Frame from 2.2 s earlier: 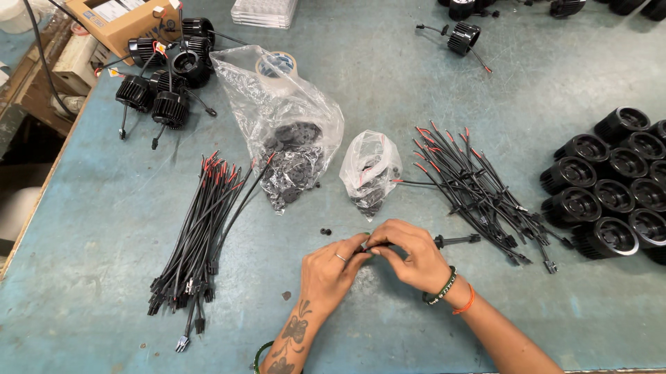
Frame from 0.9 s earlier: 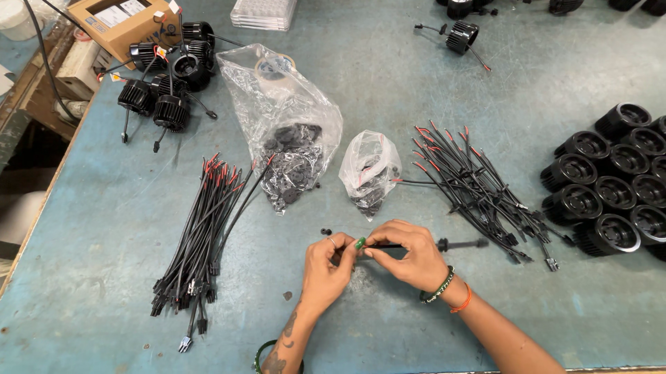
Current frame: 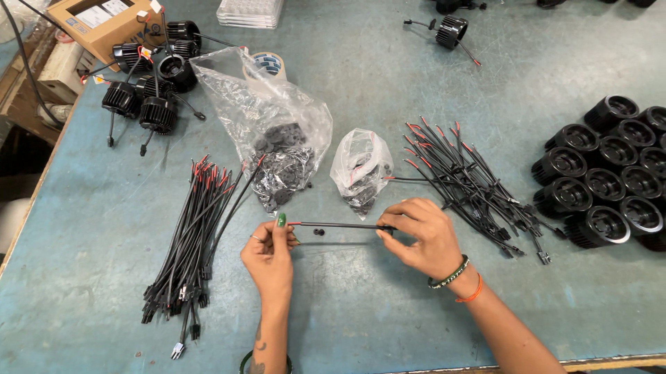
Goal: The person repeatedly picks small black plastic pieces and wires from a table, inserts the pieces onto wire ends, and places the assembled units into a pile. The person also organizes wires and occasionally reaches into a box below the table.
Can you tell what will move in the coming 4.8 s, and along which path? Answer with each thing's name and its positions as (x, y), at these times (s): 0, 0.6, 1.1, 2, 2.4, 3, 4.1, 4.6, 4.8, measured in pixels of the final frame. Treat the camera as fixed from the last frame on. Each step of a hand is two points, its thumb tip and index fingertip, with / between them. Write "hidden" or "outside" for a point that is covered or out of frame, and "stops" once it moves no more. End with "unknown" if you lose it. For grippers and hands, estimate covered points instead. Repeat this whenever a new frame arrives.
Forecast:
black cable with red wire tip: (362, 226) (452, 181) (455, 184) hidden hidden hidden hidden hidden hidden
small black plastic disc: (383, 229) (457, 181) hidden hidden hidden hidden hidden hidden hidden
pile of black cables fitted with discs: (471, 187) (471, 187) (472, 182) (447, 191) (431, 188) stops
black cable with red wire tip: hidden hidden hidden hidden hidden hidden (523, 156) (343, 236) (340, 238)
black cable with red wire tip: hidden hidden hidden hidden hidden hidden (532, 156) (339, 222) (332, 227)
left hand: (281, 221)/(289, 227) (300, 223)/(299, 219) (238, 232)/(225, 223) (253, 232)/(243, 227) (258, 228)/(247, 220) (260, 230)/(251, 220) (272, 228)/(267, 219) (337, 246)/(340, 234) (327, 236)/(334, 237)
right hand: (381, 234)/(384, 223) (457, 175)/(463, 168) (436, 197)/(439, 192) (462, 187)/(460, 185) (490, 207)/(494, 192) (462, 198)/(469, 192) (531, 178)/(535, 166) (360, 251)/(347, 219) (355, 260)/(341, 222)

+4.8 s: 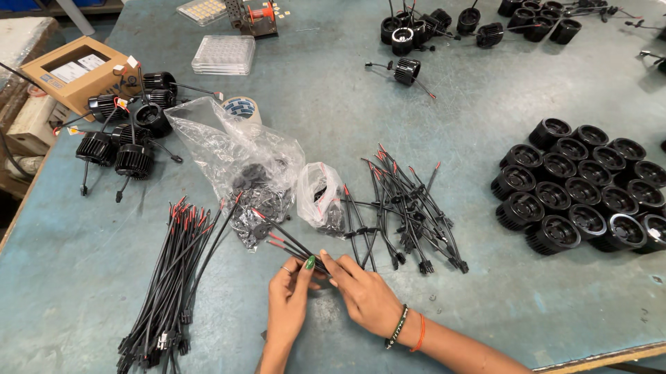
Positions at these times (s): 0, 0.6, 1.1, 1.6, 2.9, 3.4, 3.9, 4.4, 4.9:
black cable with red wire tip: (323, 266) (299, 287) (288, 292) (284, 296) stops
black cable with red wire tip: (314, 256) (289, 278) (273, 265) stops
left hand: (310, 265)/(317, 266) (277, 261)/(284, 260) (270, 262)/(277, 261) stops
right hand: (339, 286)/(323, 249) (348, 265)/(347, 254) (437, 195)/(441, 195) (423, 211)/(434, 206) (448, 214)/(452, 207) (426, 210)/(444, 207) (415, 227)/(434, 194) (432, 210)/(439, 184) (442, 212)/(425, 203)

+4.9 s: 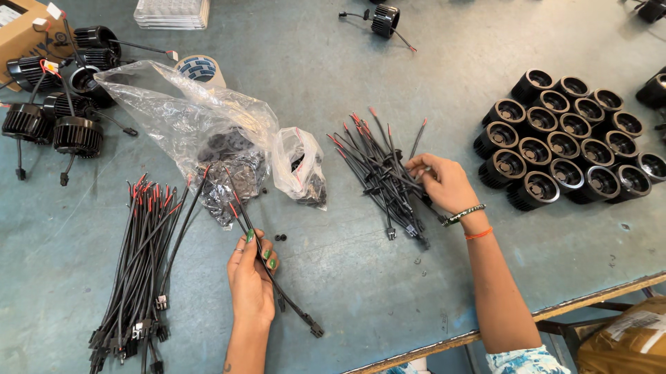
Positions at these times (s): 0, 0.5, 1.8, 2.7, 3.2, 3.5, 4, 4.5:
pile of black cables fitted with discs: (387, 179) (386, 178) (387, 179) (391, 174) (405, 163) stops
black cable with red wire tip: (268, 273) (268, 273) (266, 276) (265, 276) (295, 252) (313, 247) (390, 182) (385, 183)
black cable with red wire tip: (256, 239) (255, 238) (253, 240) (253, 239) (291, 273) (305, 271) (386, 188) (376, 197)
left hand: (254, 237)/(262, 236) (253, 236)/(261, 235) (249, 237)/(257, 237) (251, 238)/(258, 237) (278, 233)/(281, 225) (300, 236)/(305, 224) (272, 237)/(267, 224) (245, 173)/(241, 156)
right hand: (428, 172)/(410, 164) (418, 179)/(409, 175) (410, 160)/(406, 137) (385, 202)/(395, 144) (345, 207)/(348, 193) (306, 273)/(305, 254) (376, 182)/(375, 173) (363, 198)/(368, 184)

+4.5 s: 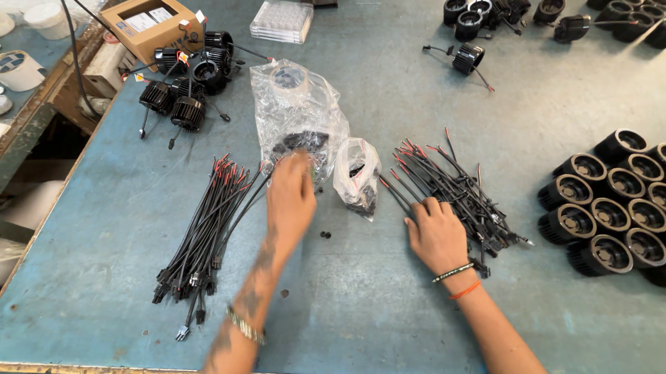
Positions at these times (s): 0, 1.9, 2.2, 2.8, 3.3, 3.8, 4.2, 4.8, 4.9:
black cable with red wire tip: (432, 211) hidden (430, 214) (430, 211) (430, 221) (423, 238) stops
right hand: (407, 220)/(415, 208) (406, 223)/(413, 217) (409, 217)/(416, 208) (428, 205)/(431, 202) (415, 211)/(406, 197) (389, 220)/(381, 202) (383, 216)/(380, 208) (376, 227)/(374, 218) (378, 225)/(375, 217)

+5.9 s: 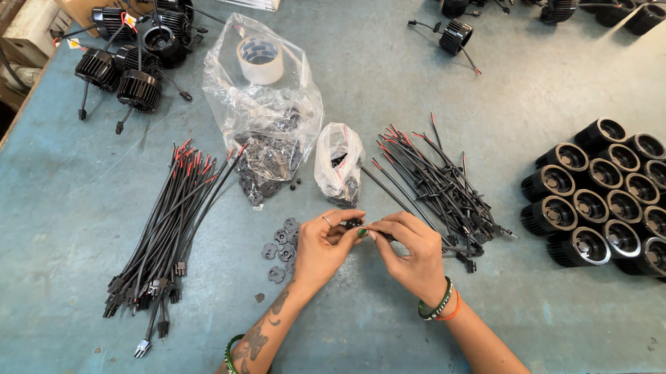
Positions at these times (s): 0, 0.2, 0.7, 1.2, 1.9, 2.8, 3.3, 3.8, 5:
left hand: (359, 228)/(361, 212) (361, 232)/(359, 207) (364, 236)/(358, 199) (363, 238)/(360, 201) (363, 239)/(365, 200) (346, 219)/(354, 214) (349, 223)/(363, 217) (357, 234)/(362, 217) (361, 228)/(366, 219)

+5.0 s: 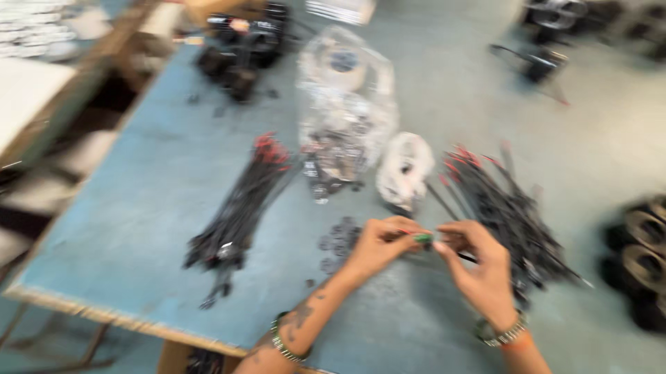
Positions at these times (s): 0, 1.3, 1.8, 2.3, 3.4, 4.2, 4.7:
black cable with red wire tip: (481, 262) (472, 266) (472, 265) (472, 264) (478, 271) (479, 275) (481, 278)
small black plastic disc: hidden hidden hidden (407, 241) (409, 243) (414, 251) (418, 255)
left hand: (416, 241)/(423, 234) (396, 226)/(399, 223) (361, 234)/(356, 226) (399, 245)/(407, 237) (399, 247)/(406, 237) (401, 252)/(412, 246) (405, 256)/(417, 251)
right hand: (438, 246)/(441, 232) (428, 248)/(425, 235) (428, 247)/(423, 235) (430, 248)/(430, 239) (432, 253)/(433, 245) (431, 259)/(430, 257) (430, 262)/(427, 257)

